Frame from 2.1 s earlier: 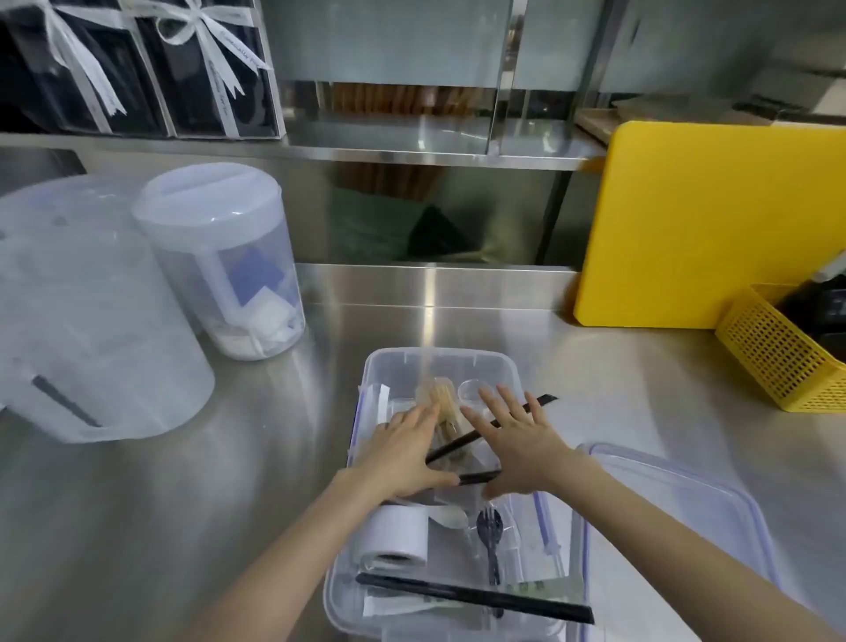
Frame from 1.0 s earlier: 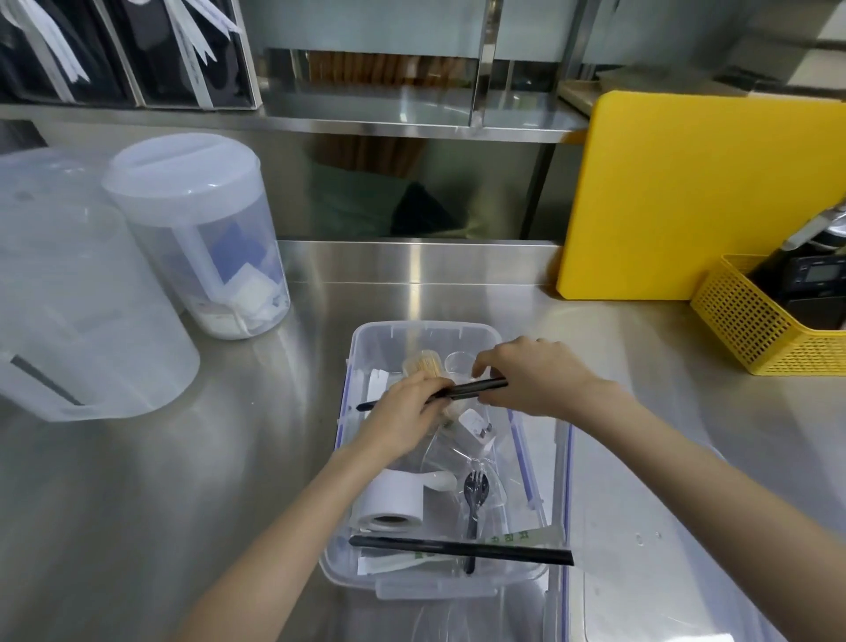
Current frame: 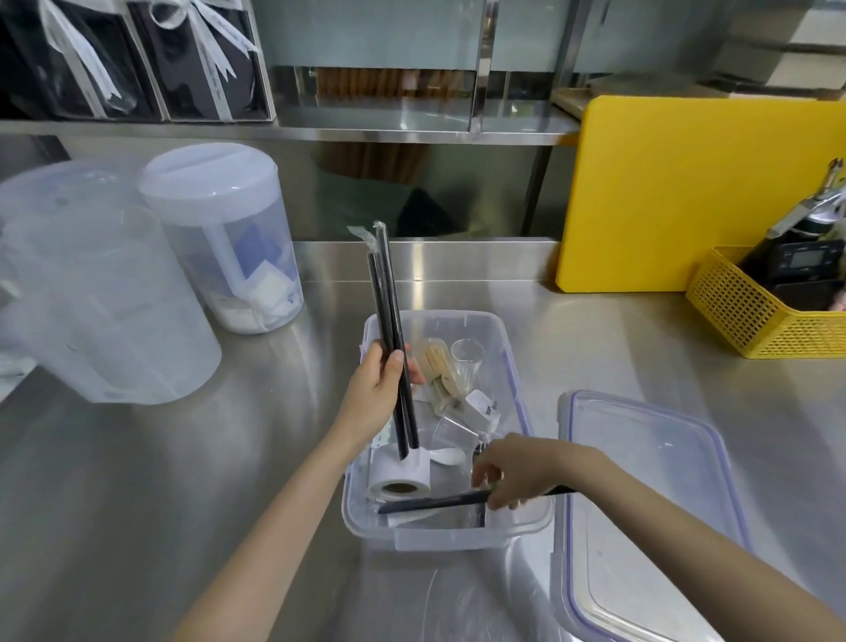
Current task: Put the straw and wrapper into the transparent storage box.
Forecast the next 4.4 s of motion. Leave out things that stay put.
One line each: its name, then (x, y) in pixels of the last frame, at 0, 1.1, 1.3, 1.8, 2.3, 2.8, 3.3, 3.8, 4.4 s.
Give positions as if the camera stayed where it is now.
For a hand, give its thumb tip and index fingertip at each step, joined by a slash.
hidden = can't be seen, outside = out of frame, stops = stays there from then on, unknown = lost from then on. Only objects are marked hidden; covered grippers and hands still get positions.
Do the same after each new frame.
bunch of black wrapped straws: (393, 344) (417, 356) (380, 345) (320, 350) (317, 375) (303, 349) (372, 320) (421, 353) (449, 401)
black wrapped straw: (473, 498) (437, 365) (393, 338) (330, 347) (326, 367) (312, 346) hidden hidden hidden
white paper-wrapped straw: (383, 434) (383, 434) (383, 434) (383, 434) (374, 419) (388, 367) (427, 313) (455, 313) (469, 388)
left hand: (398, 349)/(415, 354) (451, 365)/(444, 361) (403, 342)/(396, 355) (344, 338)/(334, 361) (338, 360)/(329, 381) (325, 332)/(321, 359) (394, 323)/(395, 322) (448, 366)/(448, 353) (474, 421)/(463, 380)
right hand: (487, 498)/(474, 480) (474, 318)/(462, 297) (443, 296)/(434, 260) (388, 399)/(395, 406) (373, 419)/(374, 422) (386, 372)/(378, 371) (414, 324)/(411, 322) (435, 337)/(441, 324) (420, 388)/(427, 356)

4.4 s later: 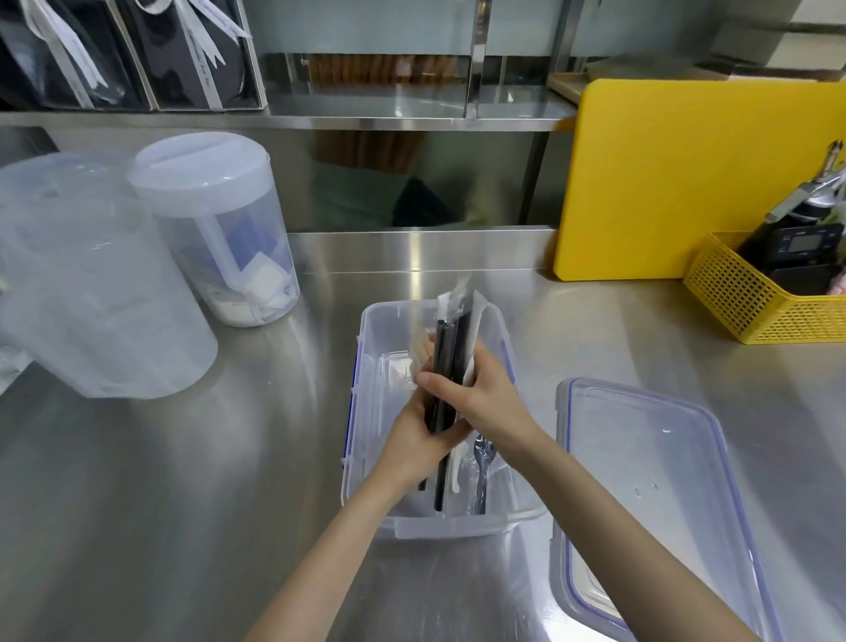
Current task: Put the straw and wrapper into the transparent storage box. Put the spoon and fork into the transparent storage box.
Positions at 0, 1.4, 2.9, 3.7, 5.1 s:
bunch of black wrapped straws: (447, 390) (369, 401) (378, 402) (362, 393) (400, 438)
white paper-wrapped straw: (467, 377) (387, 420) (390, 414) (375, 403) (418, 441)
white label roll: (405, 461) (405, 461) (446, 487) (453, 489) (453, 489)
white plastic spoon: (439, 445) (439, 445) (439, 445) hidden (475, 372)
left hand: (472, 410)/(461, 369) (394, 340)/(391, 359) (404, 344)/(395, 358) (384, 336)/(377, 348) (416, 420)/(387, 369)
right hand: (417, 377)/(424, 346) (419, 402)/(408, 382) (462, 503)/(444, 497) (406, 432)/(395, 426) (482, 348)/(469, 349)

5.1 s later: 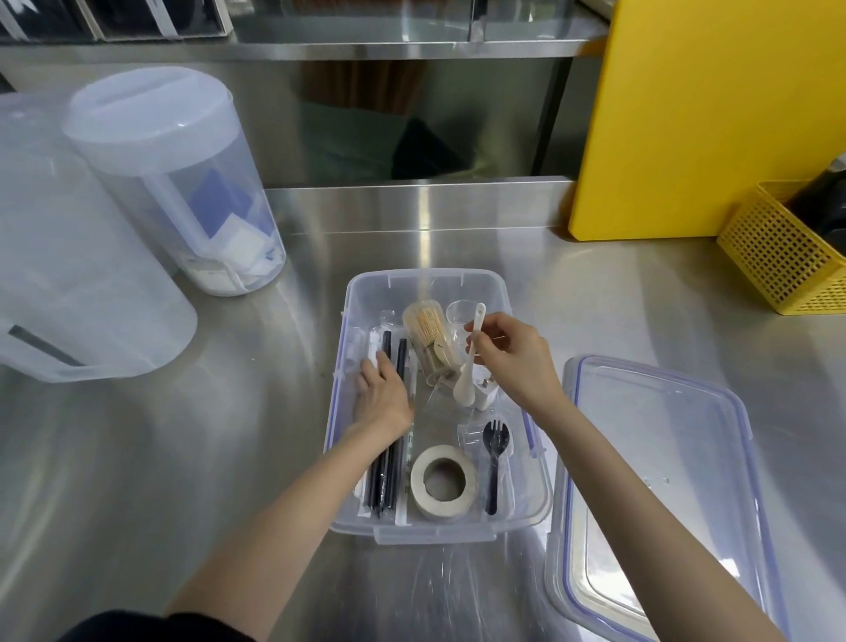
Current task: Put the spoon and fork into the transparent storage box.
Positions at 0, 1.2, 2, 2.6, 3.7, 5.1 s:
white paper-wrapped straw: (407, 430) (393, 402) stops
white plastic spoon: (471, 357) (506, 363) (502, 356) (419, 436) (385, 431) (401, 458)
black wrapped fork: (494, 461) (494, 461) (485, 423) (413, 403) (400, 436) (401, 483)
left hand: (407, 403)/(376, 347) (497, 431)/(487, 406) (463, 380)/(468, 374) (407, 375)/(428, 371) (406, 376)/(407, 360) (426, 446)/(416, 439)
right hand: (479, 331)/(464, 331) (515, 325)/(502, 321) (515, 326)/(502, 326) (445, 415)/(433, 407) (401, 362)/(405, 359) (437, 451)/(421, 434)

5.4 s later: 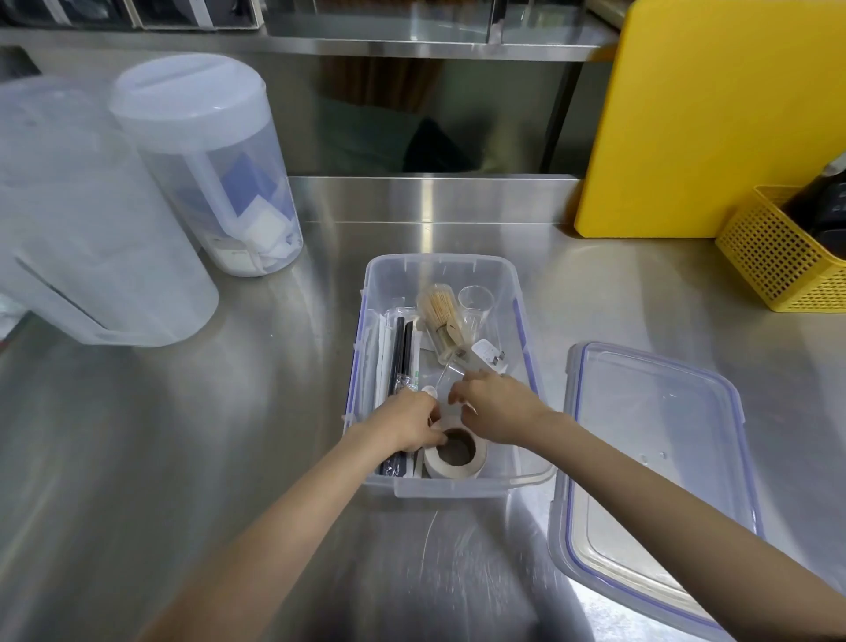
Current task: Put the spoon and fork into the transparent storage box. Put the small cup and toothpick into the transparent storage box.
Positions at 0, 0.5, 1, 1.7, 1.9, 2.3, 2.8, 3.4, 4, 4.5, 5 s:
white label roll: (455, 450) (458, 451) (499, 452) stops
small clear plastic cup: (476, 304) (476, 304) (476, 304) (476, 304) (476, 304) (476, 304) (476, 304) (473, 299) (475, 264) (430, 336) (440, 366)
small clear plastic cup: (488, 410) (488, 410) (487, 374) (490, 351) (488, 352) (490, 336) (453, 367) (433, 340) (435, 332) (427, 353) (439, 373)
small clear plastic cup: (450, 381) (450, 381) (450, 381) (455, 371) (455, 367) (445, 362) (449, 376) (432, 346) (434, 339) hidden hidden
left hand: (447, 436)/(433, 419) (443, 436)/(438, 431) (475, 438)/(480, 440) (460, 374)/(452, 370) (466, 368)/(461, 367) (458, 379)/(439, 333) (465, 388)/(442, 314) (449, 351)/(431, 310) (451, 344)/(431, 301) (452, 364)/(421, 309) (458, 384)/(436, 331)
right hand: (465, 404)/(449, 393) (497, 403)/(472, 369) (493, 384)/(481, 342) (483, 356)/(488, 317) (479, 354)/(486, 316) (470, 352)/(483, 314) (427, 374)/(435, 317) (484, 310)/(475, 301) (488, 271)/(470, 259) (456, 358)/(438, 350) (458, 384)/(443, 366)

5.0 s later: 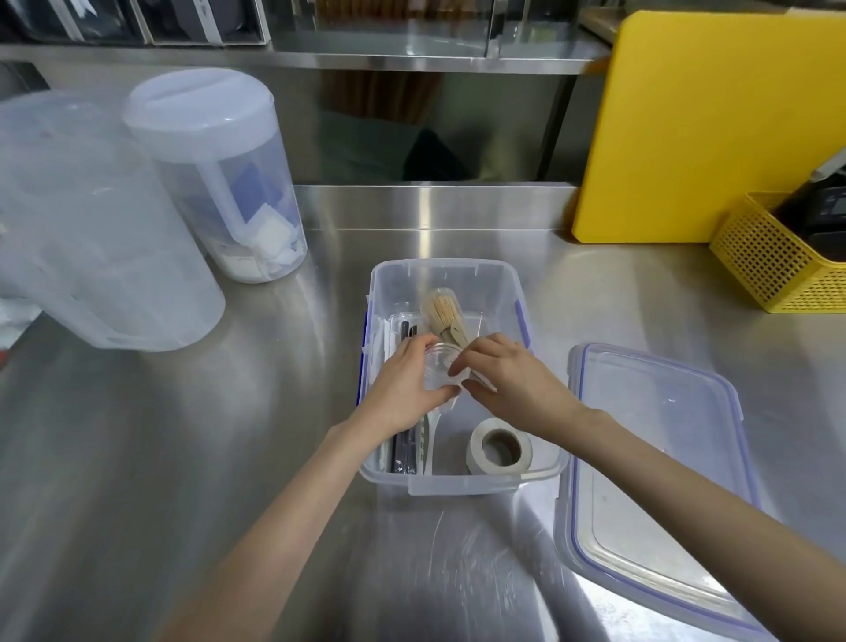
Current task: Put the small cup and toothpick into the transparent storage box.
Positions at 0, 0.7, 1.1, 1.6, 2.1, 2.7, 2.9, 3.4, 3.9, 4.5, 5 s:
small clear plastic cup: (444, 364) (451, 425) (448, 451) stops
small clear plastic cup: (444, 371) (451, 429) (448, 454) stops
small white box: (491, 360) (491, 360) (491, 360) (491, 360) (491, 360) (491, 360) (491, 360) (491, 360) (491, 360) (485, 364) (482, 400)
left hand: (462, 381)/(440, 330) (461, 436)/(455, 398) (438, 419)/(450, 413) (443, 381)/(446, 377) (446, 323)/(434, 327) (461, 340)/(442, 329) (452, 338)/(436, 304) (442, 333)/(456, 294) (435, 315)/(438, 285) (471, 362)/(476, 336) (482, 407)/(475, 390)
right hand: (462, 381)/(448, 364) (465, 408)/(453, 398) (461, 422)/(445, 406) (463, 376)/(458, 369) (456, 314)/(465, 305) (452, 310)/(472, 305) (460, 303)/(480, 280) (478, 321)/(467, 297) (471, 309)/(467, 288) (481, 356)/(480, 334) (482, 398)/(471, 378)

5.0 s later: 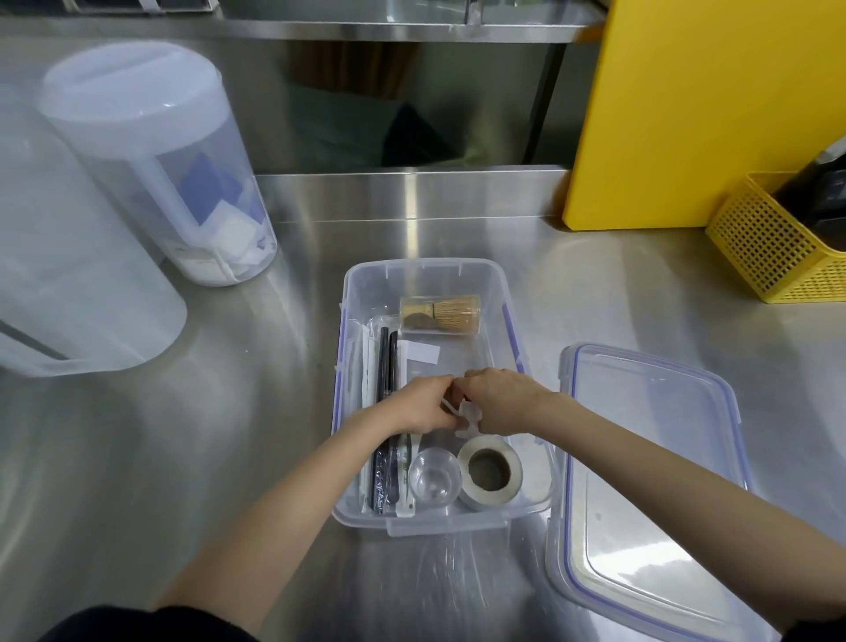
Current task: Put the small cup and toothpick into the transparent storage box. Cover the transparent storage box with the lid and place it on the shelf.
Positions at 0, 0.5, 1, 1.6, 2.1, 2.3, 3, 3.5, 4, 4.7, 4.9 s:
clear lid with blue rim: (653, 477) (653, 477) (653, 477) (641, 475) (640, 479) (658, 477) (577, 387) (453, 369) (439, 370) stops
left hand: (468, 425)/(461, 404) (467, 411)/(464, 389) (554, 371)/(554, 345) (605, 511)/(578, 456) (606, 537)/(571, 467) (617, 511)/(589, 449) (529, 441)/(512, 385) (381, 435)/(361, 390) (354, 429)/(339, 388) (356, 421)/(337, 383) (356, 394)/(337, 355)
right hand: (467, 415)/(456, 392) (470, 403)/(458, 377) (588, 408)/(584, 365) (721, 534)/(762, 507) (720, 549)/(754, 561) (747, 543)/(771, 591) (688, 456)/(678, 469) (565, 412)/(559, 391) (538, 405)/(551, 377) (528, 404)/(544, 371) (515, 377)/(532, 332)

